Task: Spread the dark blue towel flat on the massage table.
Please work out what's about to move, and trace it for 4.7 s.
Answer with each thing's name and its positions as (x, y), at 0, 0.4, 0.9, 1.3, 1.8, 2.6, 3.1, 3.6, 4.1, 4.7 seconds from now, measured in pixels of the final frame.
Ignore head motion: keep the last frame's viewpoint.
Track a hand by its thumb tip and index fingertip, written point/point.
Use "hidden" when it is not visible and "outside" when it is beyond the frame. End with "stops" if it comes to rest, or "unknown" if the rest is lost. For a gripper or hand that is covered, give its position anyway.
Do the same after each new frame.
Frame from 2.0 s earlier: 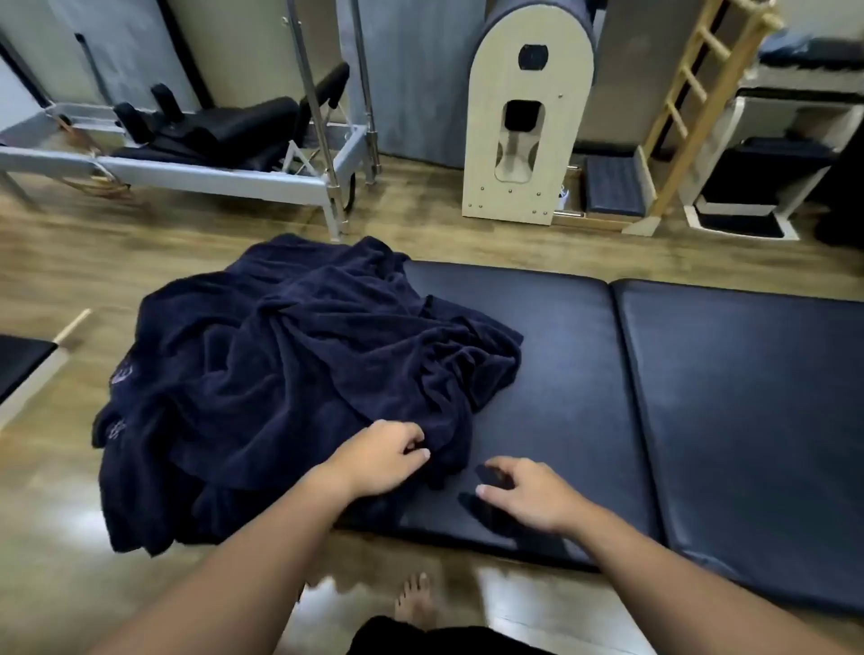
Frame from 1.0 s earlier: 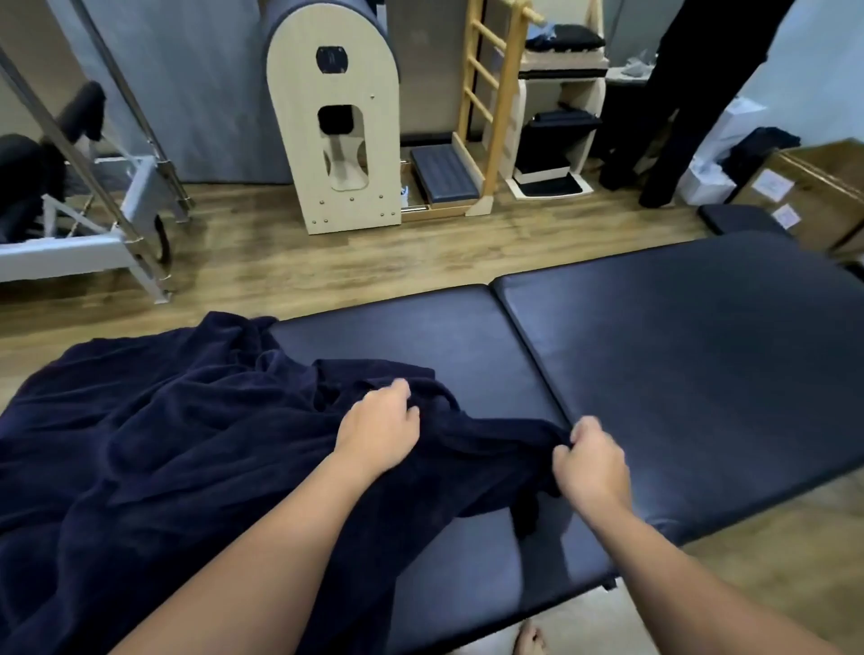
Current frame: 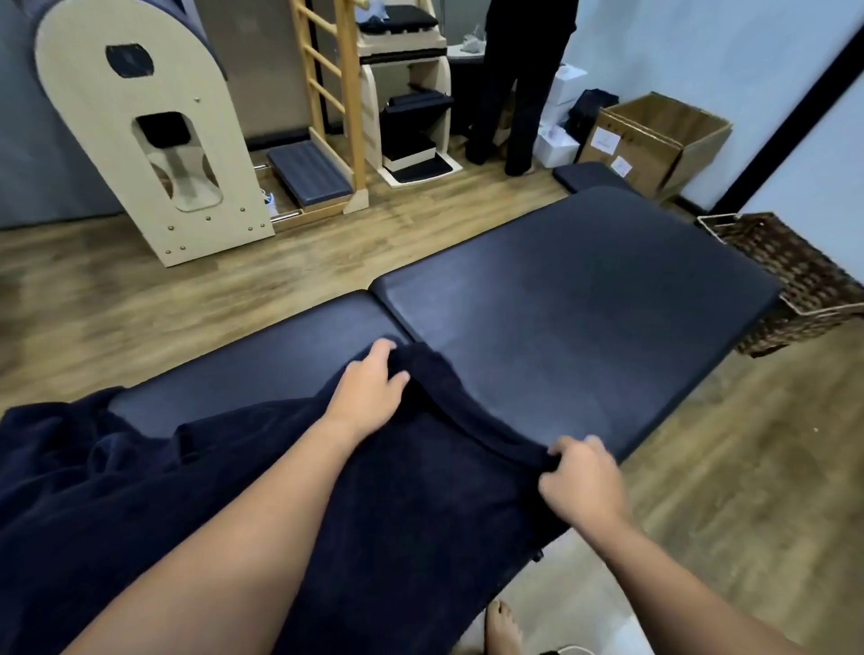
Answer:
dark blue towel with white logo: (257, 520) (354, 469) (445, 446) (537, 412) (610, 324) (703, 253) (639, 279) (601, 274) (583, 249) (590, 248)
left hand: (405, 373)/(396, 350) (446, 390)/(435, 378) (471, 388)/(465, 376) (534, 328)/(531, 324) (588, 255)/(588, 253) (656, 197)/(648, 193) (601, 236)/(584, 229) (540, 259)/(535, 265) (542, 215)/(518, 187) (605, 261)/(577, 220)
right hand: (561, 479)/(550, 453) (596, 445)/(594, 421) (614, 445)/(595, 413) (677, 396)/(648, 373) (722, 319)/(697, 301) (771, 273)/(775, 267) (679, 248)/(666, 242) (608, 219)/(595, 201) (597, 188)/(593, 168) (624, 231)/(620, 217)

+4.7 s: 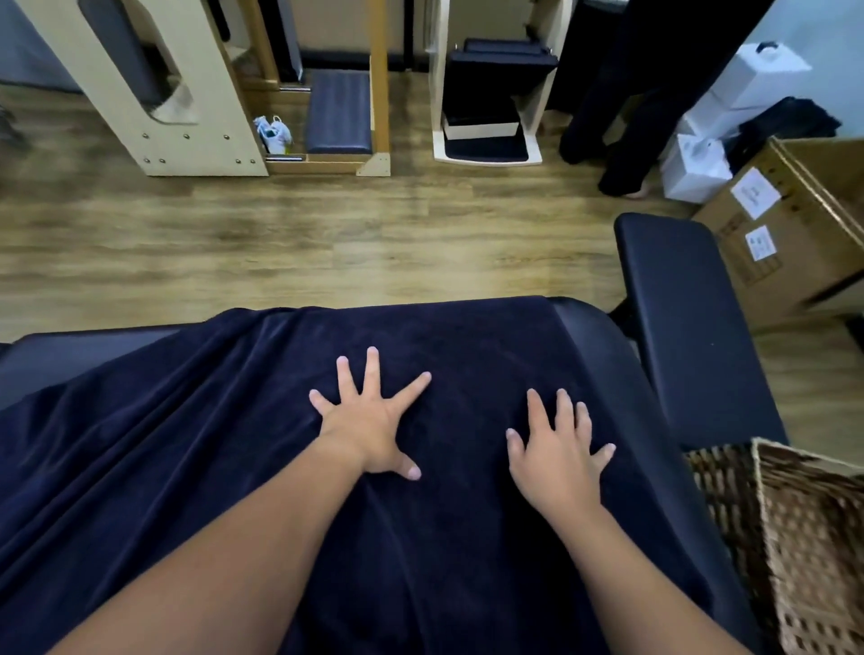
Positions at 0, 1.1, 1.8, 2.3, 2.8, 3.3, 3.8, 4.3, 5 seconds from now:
dark blue towel with white logo: (297, 479) outside outside outside outside outside (250, 562) (293, 492) (281, 498)
left hand: (419, 473)/(425, 369) outside outside outside outside outside/(394, 647) (452, 513)/(431, 424) (480, 471)/(473, 372) (474, 448)/(463, 379)
right hand: (513, 429)/(536, 390) outside outside outside outside outside/(562, 583) (549, 496)/(557, 445) (561, 409)/(571, 371) (542, 452)/(552, 399)

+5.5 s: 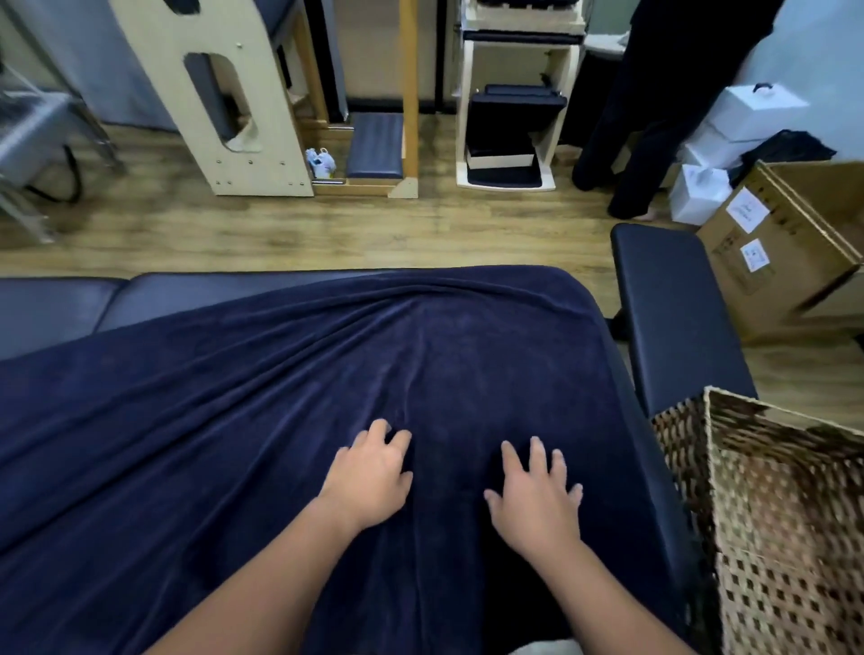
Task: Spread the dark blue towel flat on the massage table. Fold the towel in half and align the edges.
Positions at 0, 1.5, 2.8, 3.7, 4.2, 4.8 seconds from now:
dark blue towel with white logo: (250, 466) (135, 501) (157, 377) (125, 380) (20, 403) outside
left hand: (411, 469)/(406, 435) outside outside outside outside outside
right hand: (484, 487)/(506, 440) outside (123, 278)/(119, 274) outside/(4, 379) outside outside

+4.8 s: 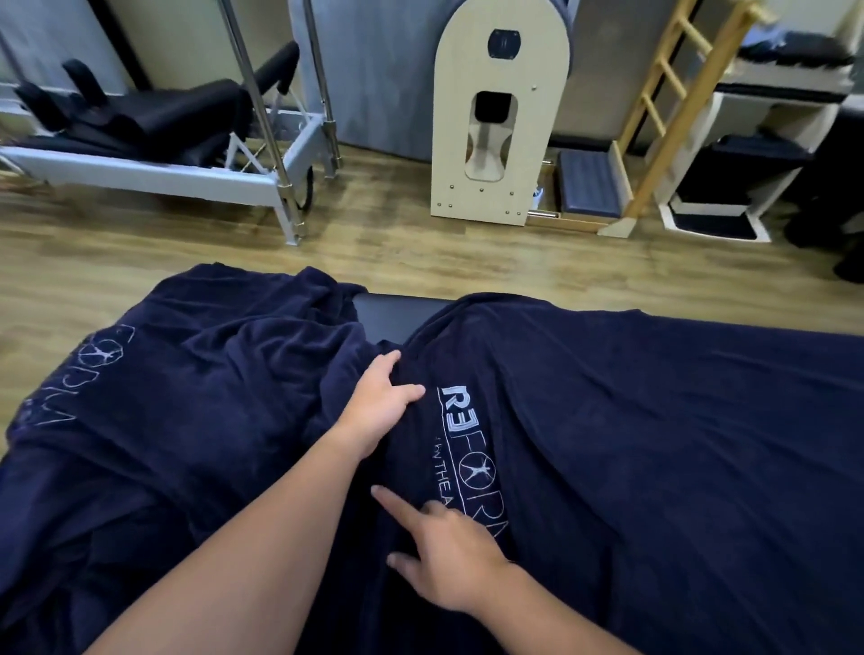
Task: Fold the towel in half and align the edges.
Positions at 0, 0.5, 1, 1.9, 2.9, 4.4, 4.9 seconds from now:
dark blue towel with white logo: (661, 479) (623, 475) (614, 482) (647, 481) (826, 553) outside outside
left hand: (423, 383)/(404, 350) (357, 305)/(323, 252) (366, 335)/(362, 303) (347, 334)/(356, 330) (662, 367)/(660, 290) outside outside
right hand: (388, 558)/(376, 484) (360, 529)/(348, 504) (280, 522)/(290, 466) (418, 593)/(425, 543) outside outside outside

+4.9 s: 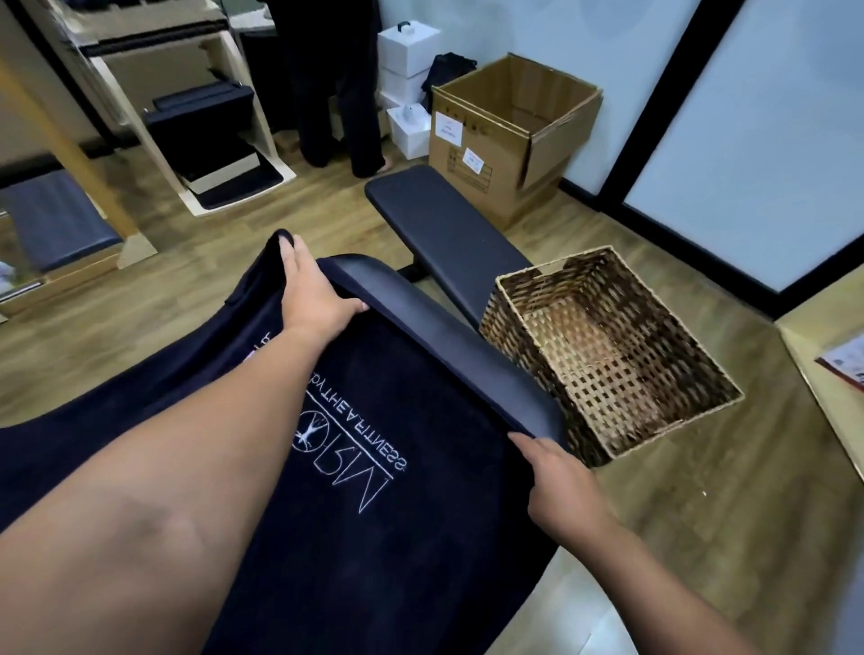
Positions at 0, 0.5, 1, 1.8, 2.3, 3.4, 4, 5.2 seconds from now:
dark blue towel with white logo: (311, 473) (295, 439) (287, 488) (306, 515) (295, 538) (271, 597) (268, 607) (262, 468)
left hand: (366, 303)/(291, 235) (419, 383)/(407, 324) (383, 457)/(378, 410) outside outside outside outside (44, 530)/(30, 516)
right hand: (549, 483)/(509, 429) (559, 455)/(546, 434) (434, 517)/(415, 448) outside/(261, 649) outside outside outside (127, 493)/(114, 453)

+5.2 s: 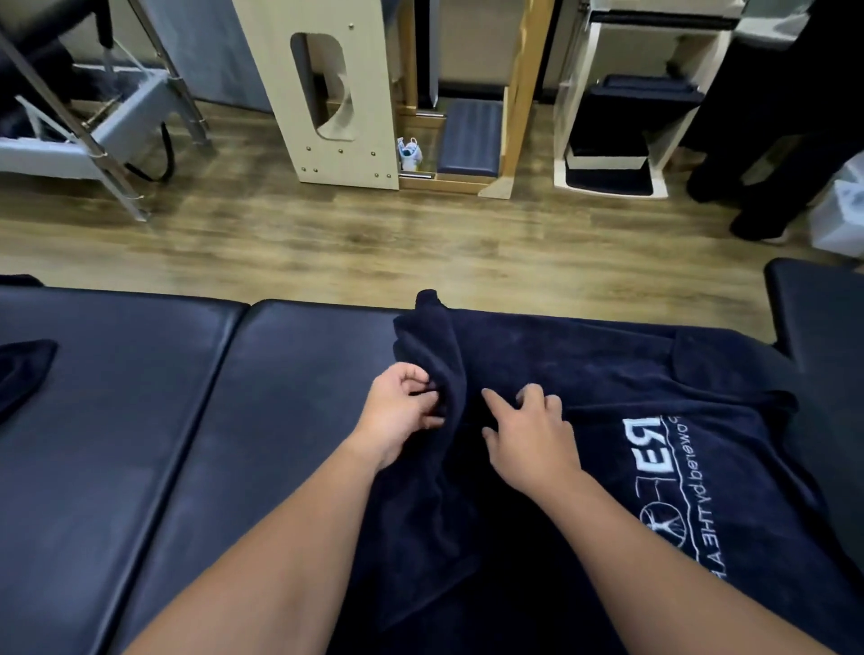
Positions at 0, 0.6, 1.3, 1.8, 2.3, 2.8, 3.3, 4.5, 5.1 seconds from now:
dark blue towel with white logo: (587, 506) (573, 491) (536, 489) (525, 498) (517, 513) (514, 506) (513, 474) (527, 471) (538, 483)
left hand: (425, 403)/(429, 389) (434, 375)/(439, 361) (325, 332)/(331, 320) (321, 356)/(310, 351) (298, 455)/(278, 467) (438, 481)/(408, 406) (554, 389)/(533, 351) (614, 431)/(607, 349) (651, 472)/(659, 409)
right hand: (483, 427)/(490, 385) (462, 411)/(460, 362) (452, 414)/(467, 355) (438, 394)/(459, 343) (346, 537)/(341, 461) (469, 498)/(488, 439) (639, 393)/(645, 378) (674, 348)/(702, 329) (788, 478)/(778, 434)

